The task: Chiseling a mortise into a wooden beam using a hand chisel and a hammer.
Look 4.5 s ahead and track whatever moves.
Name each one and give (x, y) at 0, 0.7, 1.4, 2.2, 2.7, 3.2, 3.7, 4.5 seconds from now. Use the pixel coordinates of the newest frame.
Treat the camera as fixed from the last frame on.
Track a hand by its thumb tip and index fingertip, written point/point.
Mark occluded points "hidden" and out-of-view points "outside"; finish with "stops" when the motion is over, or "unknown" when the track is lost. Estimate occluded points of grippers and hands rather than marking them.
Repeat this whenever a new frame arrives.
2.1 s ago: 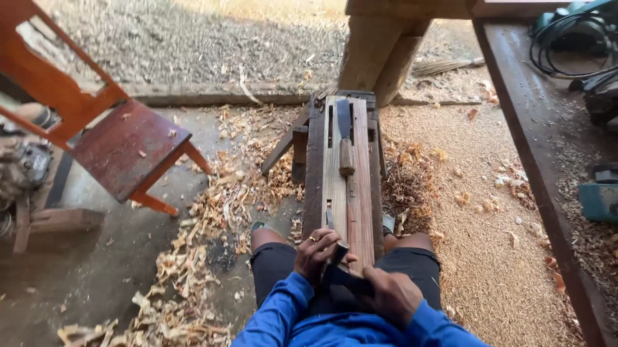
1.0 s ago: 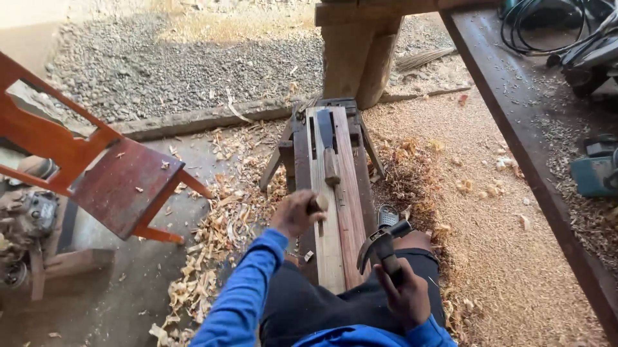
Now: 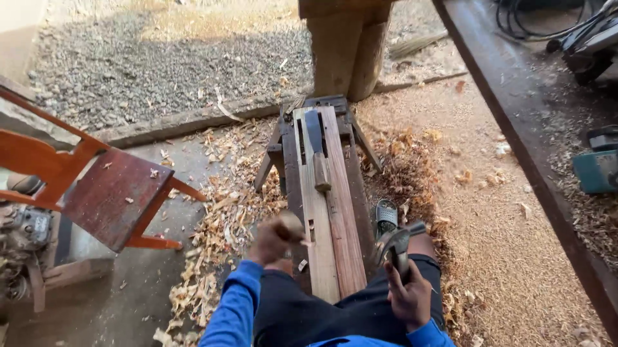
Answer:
narrow wooden-handled chisel: (289, 229) (299, 193) (305, 189) (317, 228) (275, 201) (298, 216) (309, 223) (311, 215)
claw hammer: (400, 257) (386, 259) (432, 164) (348, 208) (417, 271) (405, 273) (394, 238) (505, 200)
left hand: (304, 247)/(294, 241) (317, 183)/(312, 192) (318, 180)/(316, 181) (329, 216)/(327, 219) (303, 201)/(290, 182) (319, 209)/(313, 212) (328, 214)/(320, 218) (327, 213)/(322, 211)
right hand: (387, 264)/(388, 270) (375, 269)/(381, 275) (353, 211)/(353, 200) (349, 232)/(359, 227) (415, 262)/(409, 278) (403, 261)/(398, 278) (395, 245)/(392, 255) (401, 209)/(373, 210)

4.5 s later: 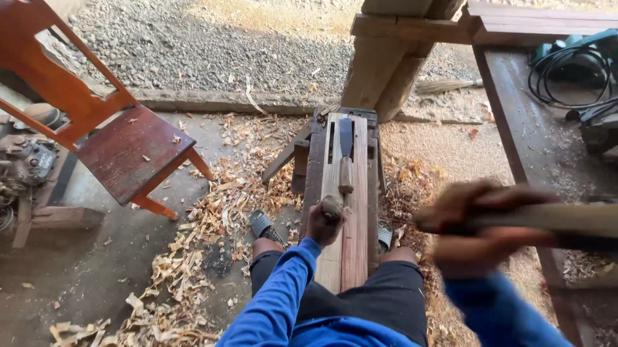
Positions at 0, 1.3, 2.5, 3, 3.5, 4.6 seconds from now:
narrow wooden-handled chisel: (330, 211) (327, 181) (330, 183) (334, 188) (332, 249) (325, 187)
claw hammer: (541, 224) (392, 275) (381, 87) (370, 121) (368, 184) (406, 98)
left hand: (346, 212)/(341, 210) (346, 178)/(339, 181) (342, 182)/(337, 180) (345, 189)/(341, 193) (343, 244)/(340, 245) (340, 182)/(335, 183)
right hand: (438, 216)/(409, 213) (393, 287)/(384, 293) (387, 113)/(384, 107) (368, 130)/(375, 142) (368, 198)/(373, 209) (388, 129)/(387, 128)

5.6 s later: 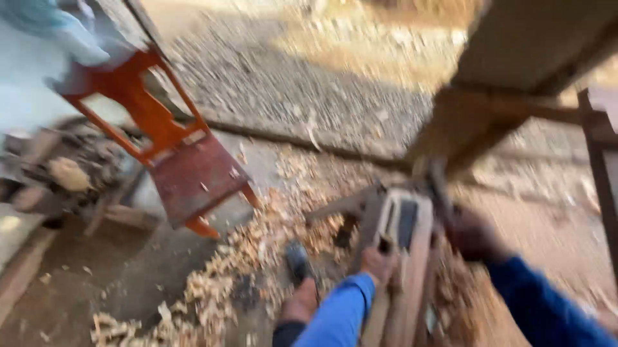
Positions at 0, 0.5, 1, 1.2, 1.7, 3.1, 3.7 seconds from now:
narrow wooden-handled chisel: (385, 249) (397, 249) outside (347, 317) (350, 314) (387, 293) (386, 297)
claw hammer: (442, 200) (431, 204) (435, 279) (460, 321) outside (528, 323) (558, 334)
left hand: (397, 247)/(389, 254) (410, 252)/(402, 252) outside (380, 320)/(376, 322) (367, 333)/(368, 326) (412, 294)/(398, 301) (409, 297)/(395, 301)
right hand: (434, 217)/(438, 222) (432, 222)/(440, 233) (439, 296)/(444, 310) (459, 336)/outside outside outside outside

